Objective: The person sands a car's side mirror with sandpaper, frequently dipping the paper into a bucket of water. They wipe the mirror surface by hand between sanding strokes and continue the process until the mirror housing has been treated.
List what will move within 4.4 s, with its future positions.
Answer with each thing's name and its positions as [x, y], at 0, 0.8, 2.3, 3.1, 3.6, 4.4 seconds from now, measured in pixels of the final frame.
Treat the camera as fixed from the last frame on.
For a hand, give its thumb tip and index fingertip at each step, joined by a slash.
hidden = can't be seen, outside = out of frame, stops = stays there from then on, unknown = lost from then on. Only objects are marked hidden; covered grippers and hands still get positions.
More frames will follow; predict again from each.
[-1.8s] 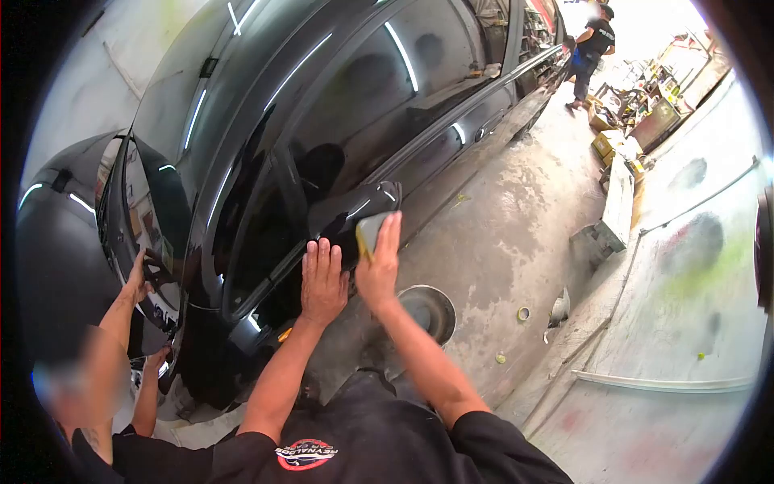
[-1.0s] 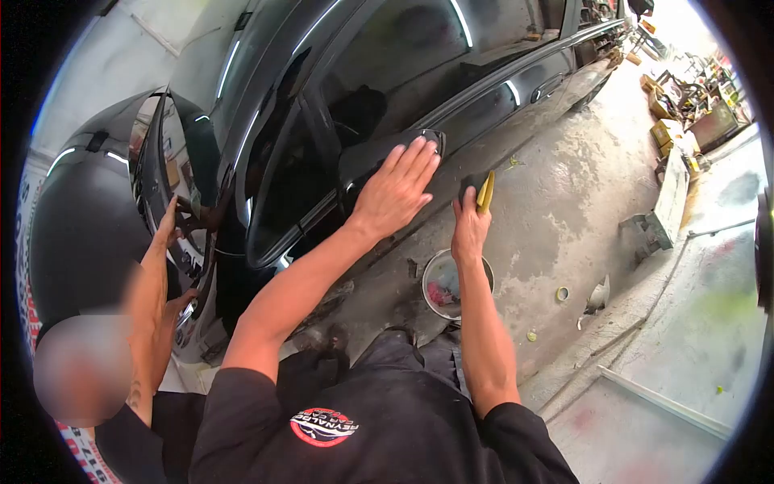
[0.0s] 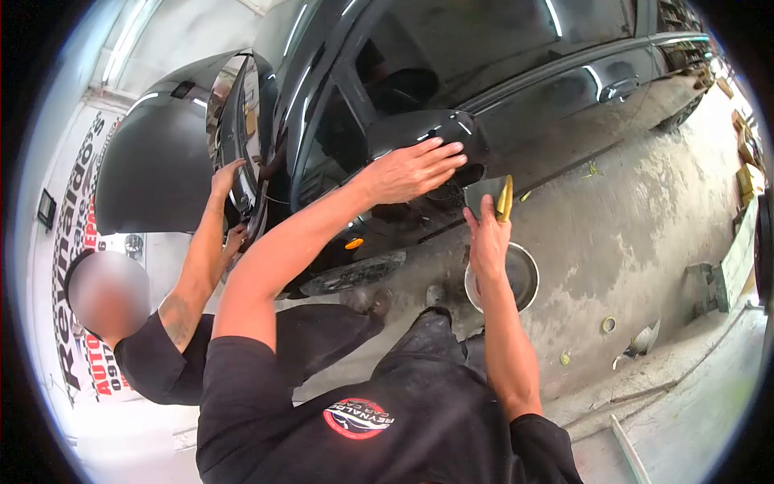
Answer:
folded grey and yellow sandpaper: [490, 197] [461, 176] [436, 179] [428, 201] [476, 168] [438, 158]
left hand: [433, 182]/[451, 166] [404, 145]/[413, 122] stops
right hand: [488, 196]/[484, 193] [442, 173]/[432, 183] [422, 175]/[455, 166] [430, 188]/[421, 191] [455, 170]/[452, 168] [430, 176]/[453, 142]

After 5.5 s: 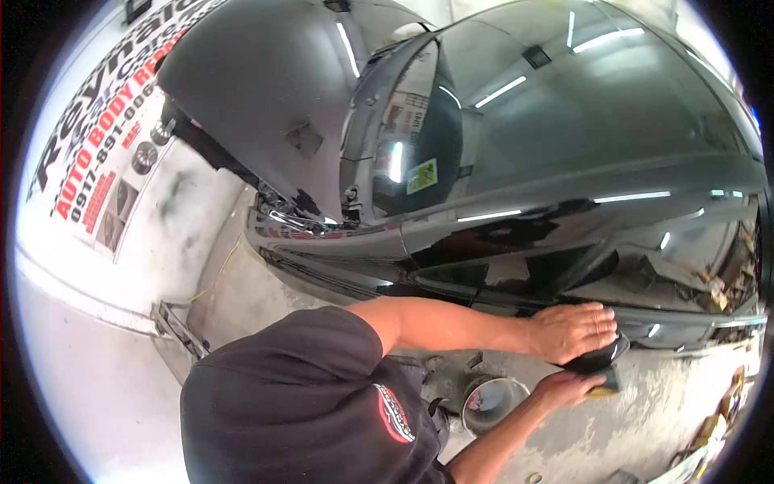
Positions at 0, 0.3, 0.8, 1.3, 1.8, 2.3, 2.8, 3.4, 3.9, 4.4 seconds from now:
folded grey and yellow sandpaper: [603, 384] [610, 379] [568, 378] [613, 373] [565, 424] [549, 442] [540, 372] [522, 354] [558, 371] [593, 378]
left hand: [590, 350]/[612, 334] [591, 351]/[613, 334] [591, 353]/[613, 334] [591, 364]/[615, 343] [595, 379]/[618, 367] [533, 378]/[555, 380] [582, 353]/[607, 351] [594, 337]/[613, 339] [554, 353]/[581, 340] [515, 343]/[540, 322]
right hand: [600, 378]/[601, 369] [601, 368]/[606, 367] [581, 371]/[591, 373] [608, 363]/[607, 358] [568, 422]/[569, 414] [552, 443]/[552, 434] [539, 362]/[557, 369] [525, 350]/[550, 366] [561, 363]/[582, 374] [577, 363]/[595, 366]

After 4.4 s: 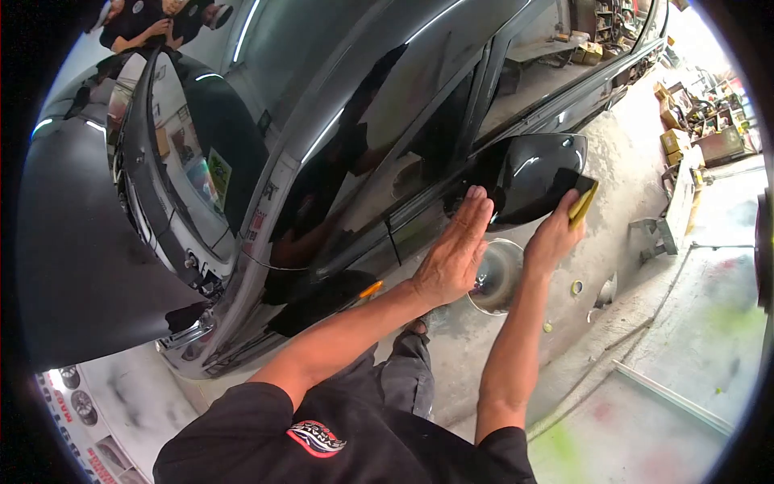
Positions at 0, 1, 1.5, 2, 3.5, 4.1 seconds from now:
folded grey and yellow sandpaper: [583, 200] [508, 184] [487, 192] [470, 207] [457, 227] [444, 252]
left hand: [483, 242]/[491, 201] [468, 212]/[469, 163] [468, 250]/[448, 200] [454, 289]/[453, 246] [440, 297]/[445, 262] [444, 296]/[452, 264]
right hand: [555, 199]/[572, 186] [503, 178]/[503, 142] [493, 195]/[471, 150] [482, 199]/[463, 182] [464, 217]/[453, 203] [456, 235]/[441, 219]

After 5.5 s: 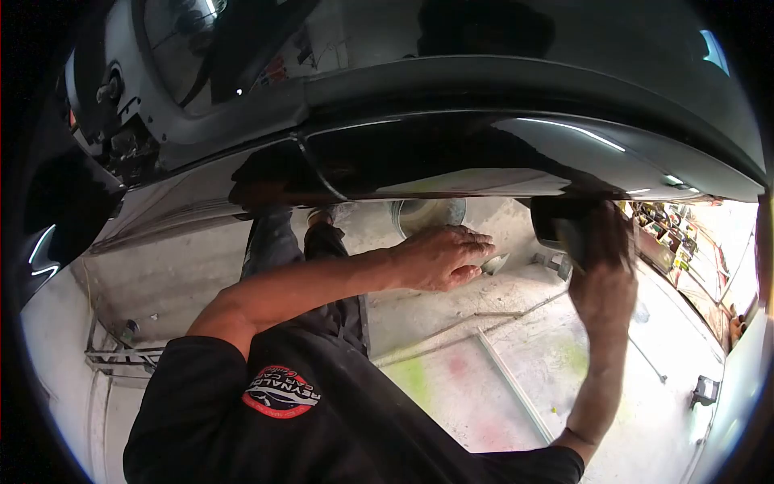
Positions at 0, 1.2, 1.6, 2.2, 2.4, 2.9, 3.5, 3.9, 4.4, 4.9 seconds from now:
folded grey and yellow sandpaper: [573, 242] [555, 289] [582, 297] [637, 298] [629, 264] [586, 227] [560, 214] [569, 214] [579, 256] [546, 251]
left hand: [475, 273]/[492, 248] [509, 257]/[534, 224] [508, 274]/[531, 252] [524, 279]/[540, 244] [538, 279]/[554, 257] [478, 291]/[483, 278] [461, 289]/[464, 273] [492, 289]/[494, 275] [537, 258]/[535, 257] [491, 269]/[486, 259]
right hand: [579, 247]/[589, 212] [558, 278]/[577, 250] [574, 286]/[584, 274] [618, 280]/[638, 267] [597, 265]/[629, 241] [570, 238]/[593, 223] [556, 233]/[562, 202] [560, 232]/[578, 197] [592, 245]/[573, 255] [577, 241]/[541, 255]

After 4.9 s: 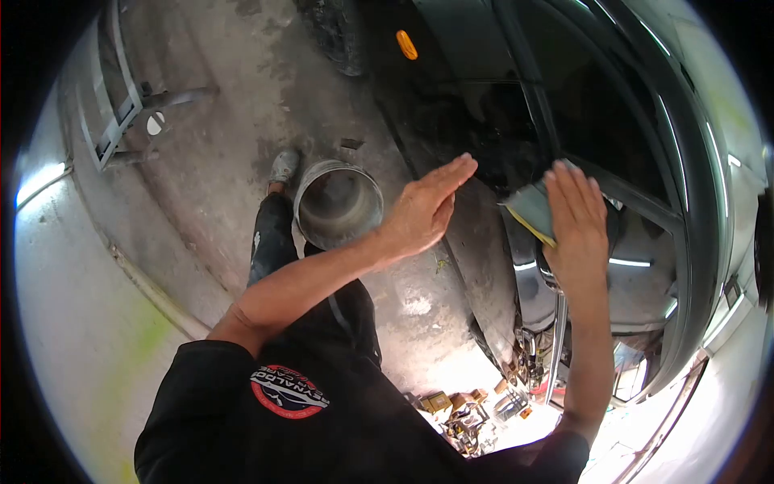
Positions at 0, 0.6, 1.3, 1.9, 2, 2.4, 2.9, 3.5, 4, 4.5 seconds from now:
folded grey and yellow sandpaper: [533, 212] [565, 273] [582, 261] [578, 238] [570, 237] [544, 220] [498, 205] [574, 260] [541, 221] [467, 212]
left hand: [447, 196]/[474, 163] [489, 199]/[521, 173] [484, 200]/[518, 175] [513, 216]/[551, 176] [511, 227]/[547, 184] [439, 207]/[472, 170] [439, 176]/[470, 146] [523, 226]/[545, 184] [471, 210]/[496, 181] [441, 236]/[439, 181]
right hand: [557, 238]/[556, 177] [559, 268]/[588, 234] [575, 265]/[603, 228] [583, 257]/[593, 204] [580, 250]/[583, 199] [567, 227]/[555, 179] [527, 204]/[525, 172] [570, 261]/[591, 224] [559, 238]/[551, 180] [464, 232]/[471, 199]

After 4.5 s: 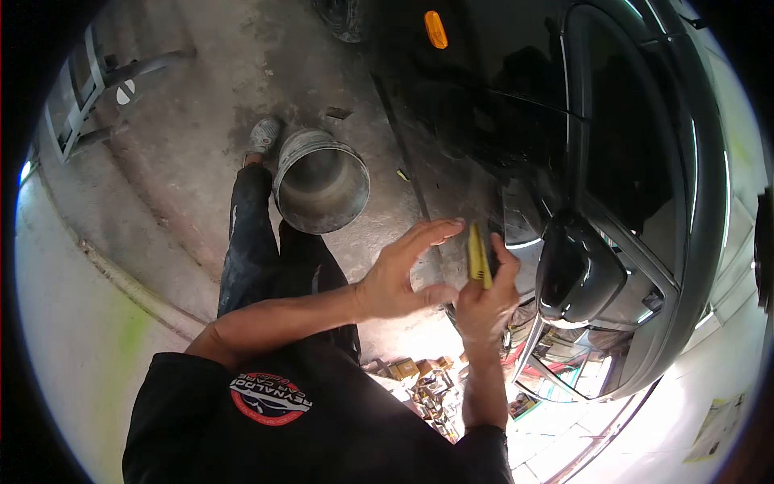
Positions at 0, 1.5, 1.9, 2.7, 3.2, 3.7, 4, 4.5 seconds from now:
folded grey and yellow sandpaper: [481, 253] [577, 214] [569, 214] [576, 211] [593, 200] [587, 208] [583, 213] [577, 222]
left hand: [456, 291]/[461, 225] [562, 219]/[586, 197] [558, 215]/[573, 195] [562, 217]/[574, 200] [574, 201]/[593, 193] [586, 219]/[589, 215] [590, 222]/[594, 219] [559, 234]/[583, 203]
right hand: [474, 272]/[489, 241] [621, 272]/[625, 245] stops

